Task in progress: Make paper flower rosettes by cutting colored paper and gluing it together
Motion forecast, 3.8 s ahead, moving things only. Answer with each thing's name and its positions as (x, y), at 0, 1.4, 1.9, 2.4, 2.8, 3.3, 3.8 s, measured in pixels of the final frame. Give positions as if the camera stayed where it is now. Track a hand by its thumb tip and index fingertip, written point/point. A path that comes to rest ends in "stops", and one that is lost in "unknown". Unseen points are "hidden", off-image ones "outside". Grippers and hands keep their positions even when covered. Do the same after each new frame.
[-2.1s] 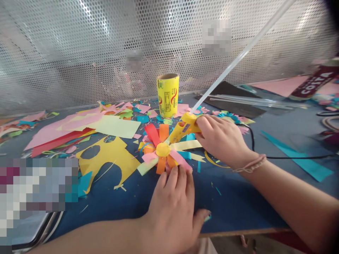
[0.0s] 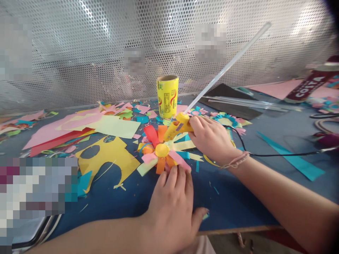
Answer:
yellow hot glue gun: (180, 126) (224, 108) (242, 112) (252, 123) stops
multicolored paper rosette: (163, 150) (166, 140) (161, 149) (160, 145) (164, 142) (151, 140) (147, 136)
left hand: (208, 209)/(190, 171) (184, 175)/(190, 154) (152, 139)/(143, 144) (154, 142)/(150, 140) (154, 140)/(147, 129) (135, 128)/(131, 113) (129, 124)/(123, 104)
right hand: (194, 127)/(188, 127) (219, 113)/(230, 113) (242, 117)/(237, 114) (168, 132)/(168, 132) (173, 128)/(171, 126) (182, 114)/(170, 124) (163, 136)/(160, 145)

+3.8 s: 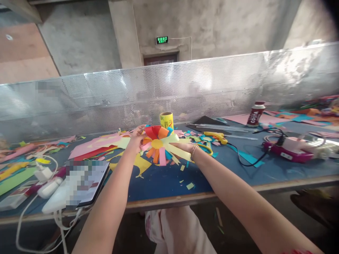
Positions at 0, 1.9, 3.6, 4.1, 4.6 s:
left hand: (149, 135)/(146, 126) (143, 130)/(145, 125) (151, 133)/(152, 132) (149, 134)/(148, 135) (142, 126)/(145, 131)
right hand: (167, 145)/(166, 150) (159, 143)/(156, 145) (162, 139)/(162, 143) (160, 140)/(162, 141) (163, 135)/(169, 135)

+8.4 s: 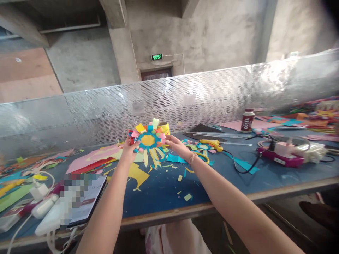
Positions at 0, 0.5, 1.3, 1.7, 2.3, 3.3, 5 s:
multicolored paper rosette: (148, 140) (148, 140) (136, 138) (139, 139) (153, 142) (156, 163) (160, 169)
dark yellow paper with round holes: (136, 174) (136, 174) (136, 174) (136, 174) (136, 174) (136, 174) (127, 169)
left hand: (141, 142)/(136, 137) (142, 141)/(135, 137) (131, 138)/(126, 136) (134, 139)/(129, 137) (145, 145)/(141, 137) (150, 160)/(146, 155) (140, 182)/(135, 173)
right hand: (166, 141)/(162, 138) (153, 153)/(156, 146) (194, 134)/(190, 134) (174, 141)/(173, 142) (163, 147)/(163, 142) (177, 154)/(176, 151) (185, 152)/(185, 145)

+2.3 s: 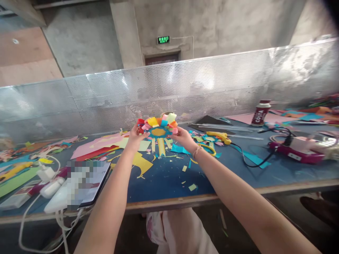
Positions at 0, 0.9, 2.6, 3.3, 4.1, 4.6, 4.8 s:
multicolored paper rosette: (158, 131) (160, 152) (164, 158) stops
dark yellow paper with round holes: (138, 163) (138, 163) (131, 157) (130, 158) (134, 163) stops
pale green paper piece: (139, 145) (139, 145) (139, 145) (139, 145) (136, 139) (135, 138) (132, 137)
left hand: (150, 133)/(145, 125) (153, 149)/(149, 144) (144, 170)/(138, 161) (130, 158)/(133, 158) (147, 149)/(139, 144) (134, 148)/(135, 141) (134, 144)/(134, 146)
right hand: (168, 136)/(168, 131) (182, 144)/(181, 142) (190, 143)/(190, 136) (194, 139)/(193, 138) (195, 135)/(192, 136) (199, 141)/(203, 141) (195, 148)/(201, 149)

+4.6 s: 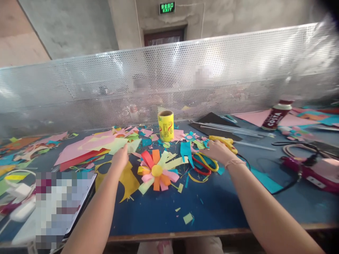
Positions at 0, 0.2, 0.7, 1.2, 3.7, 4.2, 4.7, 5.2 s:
scissors with red and yellow handles: (202, 162) (202, 166) (200, 165) (199, 145) (191, 143) (182, 149) (185, 156) (186, 158)
pale green paper piece: (125, 145) (122, 144) (125, 135) (113, 129) (133, 148) hidden hidden hidden
pale yellow sheet with round cutouts: (96, 141) (96, 141) (96, 141) (96, 141) (112, 135) (127, 123) (144, 136) (148, 140)
left hand: (126, 154)/(127, 145) (125, 150)/(126, 151) (118, 145)/(121, 144) (102, 142)/(107, 136) (108, 132)/(109, 133) (122, 135)/(120, 144) (134, 142)/(129, 152) (137, 145)/(132, 153)
right hand: (200, 149)/(205, 148) (195, 158)/(201, 160) (201, 163)/(198, 156) (198, 146)/(204, 141) (189, 145)/(192, 138) (177, 155)/(180, 144) (180, 160)/(178, 151) (180, 163)/(178, 155)

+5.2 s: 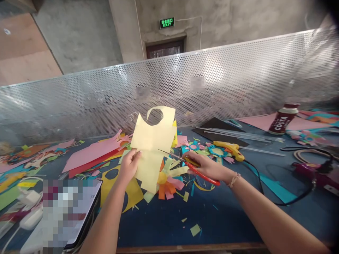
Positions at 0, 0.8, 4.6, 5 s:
scissors with red and yellow handles: (191, 165) (191, 166) (190, 158) (191, 155)
pale yellow sheet with round cutouts: (152, 147) (153, 147) (162, 153) (157, 153)
left hand: (141, 152)/(136, 160) (140, 152)/(134, 160) (160, 160)/(159, 157) (154, 156)/(154, 156)
right hand: (185, 170)/(182, 162) (187, 171)/(184, 162) (181, 157)/(178, 160) (183, 155)/(184, 156)

